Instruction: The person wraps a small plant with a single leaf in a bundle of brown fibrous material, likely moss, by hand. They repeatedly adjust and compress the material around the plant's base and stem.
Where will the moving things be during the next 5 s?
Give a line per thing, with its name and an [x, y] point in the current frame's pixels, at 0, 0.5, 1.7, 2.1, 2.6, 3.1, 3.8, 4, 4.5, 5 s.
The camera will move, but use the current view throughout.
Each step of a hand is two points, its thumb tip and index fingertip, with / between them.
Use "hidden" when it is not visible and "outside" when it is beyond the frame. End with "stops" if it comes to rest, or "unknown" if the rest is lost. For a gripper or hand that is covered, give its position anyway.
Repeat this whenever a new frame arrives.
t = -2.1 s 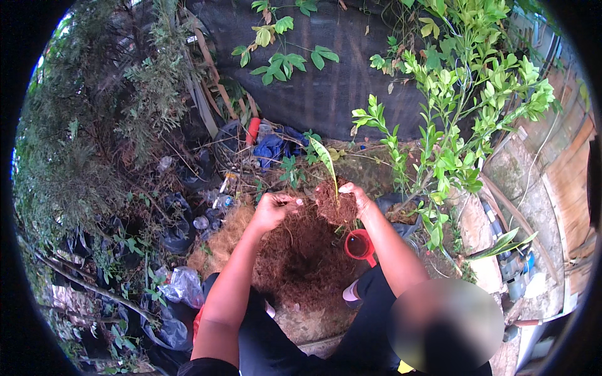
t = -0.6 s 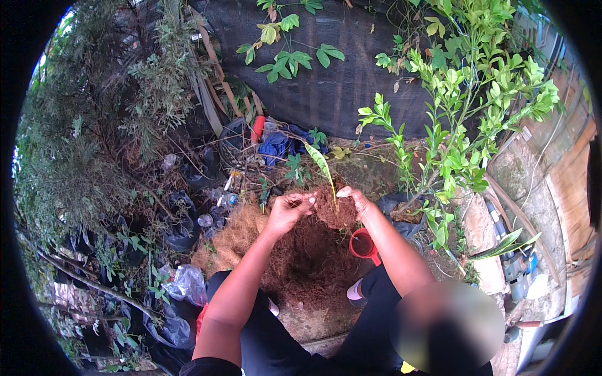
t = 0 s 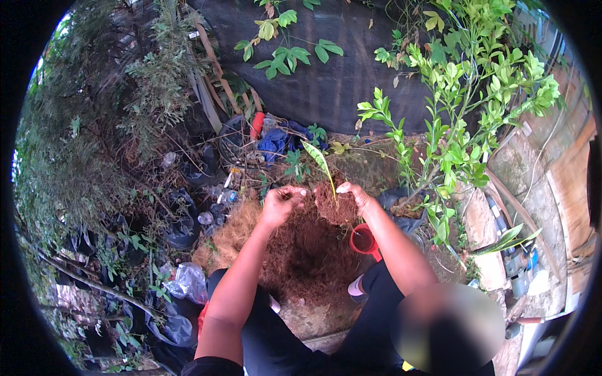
single-leaf plant in brown fibre ball: [335, 201] [336, 195] [284, 206] [281, 203] [281, 197] [290, 187] [301, 182] [302, 183] [308, 178] [306, 178]
left hand: [303, 194]/[304, 193] [266, 220]/[265, 216] [255, 236]/[253, 231] [260, 203]/[262, 198] [264, 181]/[269, 178] [281, 171]/[290, 167] [286, 165]/[306, 161] [288, 164]/[303, 173] [294, 157]/[307, 167] [289, 159]/[303, 156]
right hand: [337, 187]/[322, 190] [341, 179]/[319, 182] [282, 191]/[278, 196] [278, 184]/[271, 190] [294, 171]/[281, 173] [294, 165]/[283, 171] [301, 162]/[294, 169] [297, 163]/[294, 171] [301, 162]/[298, 167] [313, 154]/[301, 157]

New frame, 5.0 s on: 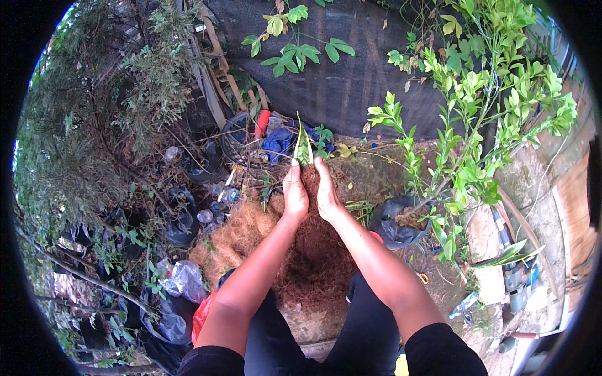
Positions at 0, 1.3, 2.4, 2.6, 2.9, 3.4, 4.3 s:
single-leaf plant in brown fibre ball: [309, 184] [309, 182] [303, 206] [279, 219] [262, 228] [246, 223] [251, 214]
handful of brown fibre: hidden hidden hidden hidden [317, 253] [298, 244] [313, 252]
left hand: [292, 163]/[307, 161] [295, 163]/[309, 159] [303, 182]/[309, 186] [283, 194]/[291, 202] [262, 206]/[267, 212] [250, 204]/[253, 211] [247, 192]/[259, 197]
right hand: [318, 159]/[306, 161] [312, 159]/[309, 162] [323, 171]/[313, 181] [323, 197]/[322, 203] [313, 242]/[318, 242] [298, 251]/[292, 236] [306, 252]/[307, 240]

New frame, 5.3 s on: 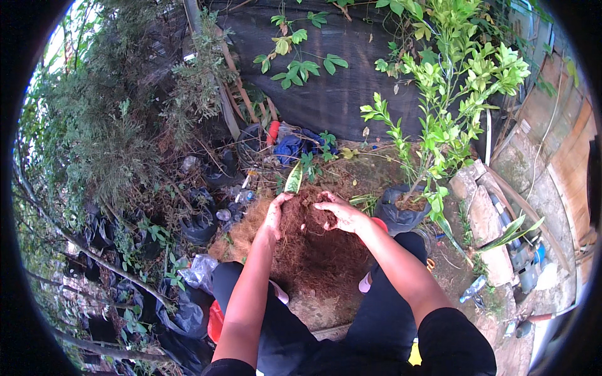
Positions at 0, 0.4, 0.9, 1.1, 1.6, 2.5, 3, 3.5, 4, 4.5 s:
single-leaf plant in brown fibre ball: [292, 213] [286, 211] [289, 211] [296, 210] [315, 208] [314, 204] [315, 204] [316, 206] [320, 200] [320, 194]
handful of brown fibre: [321, 211] [324, 208] [333, 202] [327, 204] [323, 206] hidden hidden hidden hidden hidden
left hand: [289, 195]/[303, 194] [285, 193]/[294, 190] [288, 196]/[291, 198] [291, 191]/[304, 188] [311, 193]/[317, 193] [311, 189]/[315, 186] [307, 184]/[313, 178] [297, 183]/[315, 182] [302, 183]/[319, 183] [309, 176]/[314, 170]
right hand: [316, 204]/[318, 196] [321, 197]/[322, 194] [336, 185]/[330, 189] [328, 187]/[324, 190] [323, 188]/[319, 194] [327, 174]/[312, 177] [315, 188]/[309, 184] [305, 194]/[310, 186] [311, 187]/[312, 186] [325, 176]/[329, 166]

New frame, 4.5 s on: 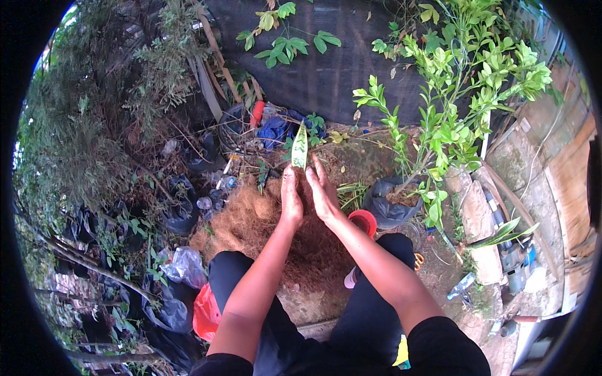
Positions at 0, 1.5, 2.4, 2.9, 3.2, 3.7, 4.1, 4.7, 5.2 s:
single-leaf plant in brown fibre ball: [304, 189] [312, 194] [307, 191] [307, 196] [311, 193] [306, 197] [296, 206] [284, 212] [289, 212]
left hand: [292, 170]/[298, 161] [297, 172]/[309, 182] [299, 172]/[302, 166] [280, 173]/[303, 169] [294, 172]/[310, 175] [306, 179]/[306, 173] [299, 194]/[298, 181] [286, 201]/[275, 190] [289, 202]/[288, 196]
right hand: [309, 170]/[315, 158] [303, 180]/[307, 177] [321, 163]/[313, 166] [298, 177]/[305, 174] [305, 175]/[308, 175] [326, 164]/[313, 168] [304, 170]/[308, 168] [290, 185]/[292, 184] [303, 167]/[305, 169]

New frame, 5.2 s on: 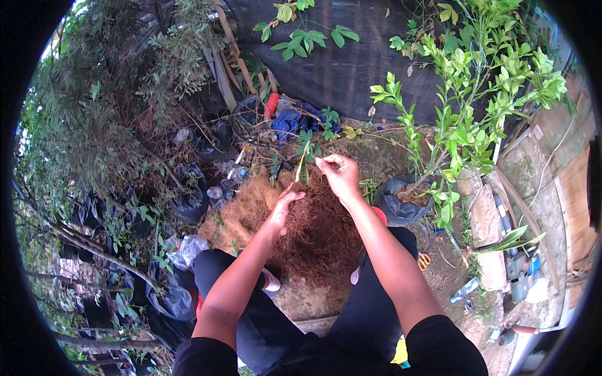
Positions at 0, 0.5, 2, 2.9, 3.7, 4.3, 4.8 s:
single-leaf plant in brown fibre ball: [301, 205] [300, 204] [304, 207] [319, 213] [305, 207] [296, 199] [295, 195]
left hand: [301, 195]/[301, 189] [301, 191]/[301, 188] [311, 193]/[302, 184] [329, 214]/[326, 199] [304, 192]/[304, 188] [289, 179]/[301, 179] [280, 173]/[298, 174]
right hand: [317, 161]/[319, 162] [375, 142]/[373, 144] [325, 166]/[326, 161] [319, 192]/[324, 190] [355, 149]/[352, 152] [307, 189]/[307, 183] [313, 182]/[314, 182]

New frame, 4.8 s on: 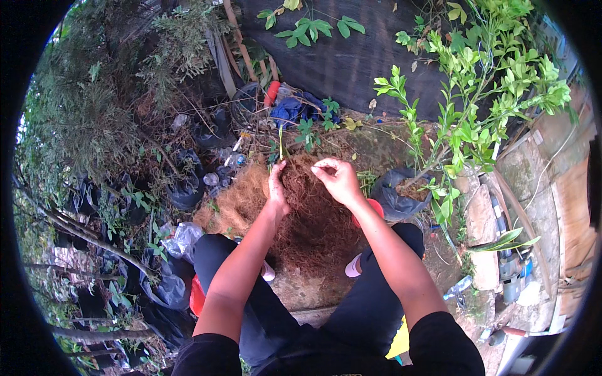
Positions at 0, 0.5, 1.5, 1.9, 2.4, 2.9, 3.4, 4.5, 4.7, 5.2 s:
single-leaf plant in brown fibre ball: [294, 183] [284, 178] [260, 171] [257, 181] [279, 217] [284, 232] [288, 233] [295, 212] [299, 207] [311, 198]
left hand: [280, 161]/[297, 162] [270, 157]/[285, 156] [243, 151]/[259, 148] [245, 162]/[259, 164] [276, 198]/[284, 202] [285, 216]/[285, 215] [290, 214]/[288, 210] [294, 195]/[301, 189] [295, 189]/[306, 191] [302, 175]/[321, 173]
right hand: [313, 171]/[314, 171] [294, 209]/[297, 209] [309, 209]/[306, 210] [326, 168]/[322, 169] [311, 186]/[314, 185] [259, 179]/[263, 176] [242, 181]/[245, 178] [318, 166]/[294, 182] [316, 160]/[300, 171] [351, 148]/[335, 149]

